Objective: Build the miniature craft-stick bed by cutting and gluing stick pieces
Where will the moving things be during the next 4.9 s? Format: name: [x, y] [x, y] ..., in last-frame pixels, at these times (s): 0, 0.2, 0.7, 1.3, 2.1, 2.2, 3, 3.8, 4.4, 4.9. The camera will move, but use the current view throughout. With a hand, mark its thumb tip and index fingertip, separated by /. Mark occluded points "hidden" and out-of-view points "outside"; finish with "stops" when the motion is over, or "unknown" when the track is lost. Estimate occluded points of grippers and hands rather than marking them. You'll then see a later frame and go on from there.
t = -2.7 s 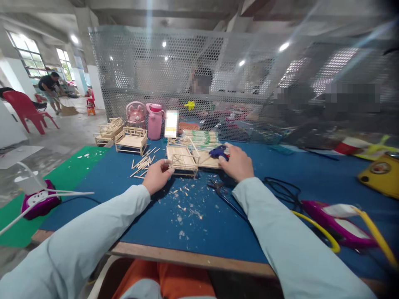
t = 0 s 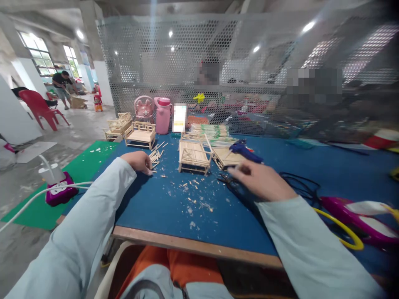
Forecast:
blue-handled cutting pliers: [229, 182] [233, 184] [262, 173] [255, 123] [238, 131] [224, 137] [230, 187] [227, 186] [227, 186] [220, 158]
thin wooden stick: hidden hidden hidden hidden [183, 139] [181, 141] [172, 151] [175, 150] [172, 150] [189, 163]
left hand: [150, 172]/[150, 168] [150, 174]/[150, 172] [149, 168]/[146, 172] [150, 161]/[151, 165] [177, 140]/[181, 151] [176, 144]/[180, 155] [181, 161]/[175, 160] [181, 158]/[176, 158] [179, 157]/[174, 157] [199, 172]/[191, 175]
right hand: [231, 172]/[240, 177] [239, 196]/[244, 198] [250, 180]/[256, 178] [248, 137]/[254, 150] [233, 140]/[227, 158] [224, 146]/[221, 161] [240, 201]/[246, 205] [247, 205]/[246, 208] [246, 203]/[244, 207] [233, 175]/[238, 181]

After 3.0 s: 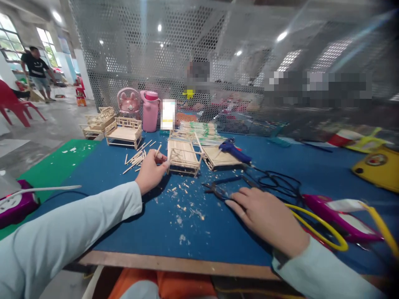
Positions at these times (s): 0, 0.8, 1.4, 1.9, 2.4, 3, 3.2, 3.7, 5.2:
blue-handled cutting pliers: [220, 190] [218, 191] [219, 191] [210, 163] [198, 157] [250, 139] [239, 145] [212, 161] [196, 177]
thin wooden stick: [158, 150] [161, 149] [159, 149] [177, 165] [169, 158] [213, 217] [204, 205] [178, 166] [182, 173]
left hand: [169, 161]/[162, 160] [168, 158]/[163, 158] [166, 157]/[161, 157] [188, 175]/[179, 178] [182, 169]/[171, 173] [214, 237]/[205, 224] [206, 219]/[196, 205] [177, 171]/[179, 179] [182, 177]/[175, 190]
right hand: [228, 202]/[234, 206] [235, 206]/[235, 210] [234, 204]/[233, 209] [225, 179]/[229, 184] [201, 203]/[178, 161] [238, 163]/[226, 134] [232, 168]/[220, 143] [218, 187]/[202, 156] [209, 196]/[187, 170]

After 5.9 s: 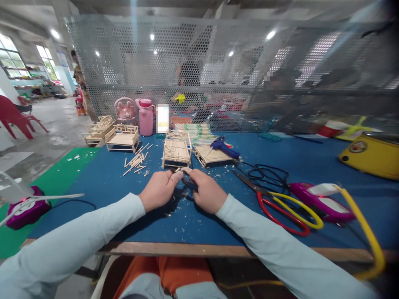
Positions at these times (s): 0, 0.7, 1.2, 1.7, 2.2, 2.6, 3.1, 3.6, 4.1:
thin wooden stick: [178, 170] [177, 168] [157, 162] [170, 168] [173, 169] [176, 169] [178, 181] hidden hidden
left hand: [181, 172]/[172, 187] [177, 169]/[167, 185] [161, 166]/[162, 169] [176, 171]/[171, 182] [175, 174]/[170, 185] [173, 172]/[173, 183] [180, 185]/[171, 185] [184, 188]/[170, 181] [171, 169]/[157, 189]
right hand: [195, 189]/[180, 170] [199, 185]/[188, 167] [203, 190]/[187, 168] [201, 190]/[183, 163] [201, 191]/[180, 166] [202, 188]/[181, 170] [202, 186]/[184, 167] stops

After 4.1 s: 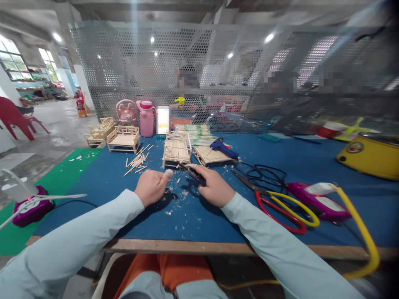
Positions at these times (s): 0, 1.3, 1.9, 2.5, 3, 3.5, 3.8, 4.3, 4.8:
blue-handled cutting pliers: [194, 173] [188, 180] [187, 182] [186, 180] [191, 171] [189, 171] [190, 171] [190, 170] [188, 174]
thin wooden stick: hidden [173, 171] [175, 173] [177, 173] [142, 163] hidden hidden hidden hidden
thin wooden stick: hidden hidden hidden hidden hidden hidden hidden [156, 157] [172, 166]
left hand: [171, 169]/[158, 189] [177, 175]/[170, 190] [177, 172]/[171, 190] [177, 171]/[166, 187] [144, 166]/[142, 166] [142, 168]/[140, 170] [140, 166]/[142, 162] [157, 160]/[160, 161] [176, 171]/[175, 175]
right hand: [202, 187]/[184, 167] [199, 192]/[180, 171] [195, 192]/[178, 175] [192, 188]/[180, 172] [198, 184]/[185, 162] [198, 185]/[184, 164] [198, 186]/[184, 164] [198, 185]/[185, 162] [198, 188]/[182, 166]

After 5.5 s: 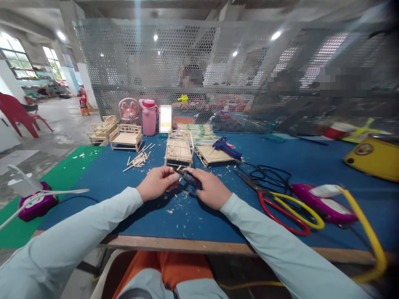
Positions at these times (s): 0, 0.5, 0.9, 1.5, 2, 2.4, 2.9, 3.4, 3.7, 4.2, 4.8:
blue-handled cutting pliers: [189, 178] [190, 177] [189, 178] [194, 174] [193, 176] [192, 178] [191, 179] [192, 177] [189, 177] [189, 173] [200, 162]
thin wooden stick: [178, 169] [183, 172] [170, 163] [174, 167] [177, 172] [180, 173] [180, 172] [181, 169] [179, 168] [142, 161] hidden
left hand: [182, 176]/[177, 182] [186, 173]/[175, 192] [174, 167]/[166, 179] [177, 171]/[176, 179] [177, 173]/[171, 182] [181, 176]/[176, 187] [182, 177]/[175, 189] [182, 173]/[178, 184] [179, 174]/[178, 174] [145, 163]/[142, 165] [131, 161]/[130, 163]
right hand: [199, 190]/[182, 171] [198, 187]/[185, 169] [203, 188]/[188, 171] [205, 187]/[188, 165] [205, 188]/[185, 171] [203, 189]/[182, 173] [200, 190]/[180, 174] [201, 188]/[185, 168] [200, 185]/[187, 167] [203, 184]/[190, 165] [204, 178]/[198, 149]

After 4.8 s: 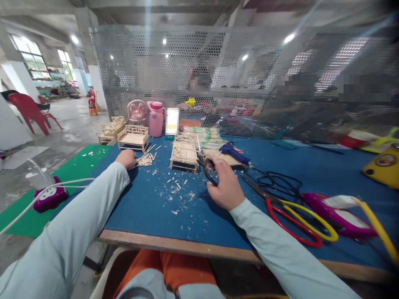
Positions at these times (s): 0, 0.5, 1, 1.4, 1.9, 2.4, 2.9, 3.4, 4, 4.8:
blue-handled cutting pliers: [206, 165] [209, 167] [203, 168] [195, 174] [195, 179] [193, 181] [194, 176] [193, 178] [203, 165] [214, 176]
thin wooden stick: hidden hidden [159, 149] [180, 166] [185, 170] [185, 170] [178, 168] [172, 172] [190, 169] [156, 149]
left hand: [137, 161]/[136, 162] [136, 162]/[137, 164] [159, 153]/[162, 155] [181, 173]/[182, 172] [190, 176]/[182, 181] [185, 171]/[178, 187] [184, 165]/[174, 181] [177, 166]/[182, 172] [195, 175]/[198, 174] [161, 147]/[157, 165]
right hand: [210, 181]/[205, 152] [211, 181]/[205, 154] [210, 183]/[201, 158] [208, 190]/[193, 167] [207, 192]/[190, 172] [201, 192]/[187, 173] [206, 187]/[196, 169] [208, 189]/[196, 169] [195, 173]/[191, 166] [213, 181]/[204, 171]

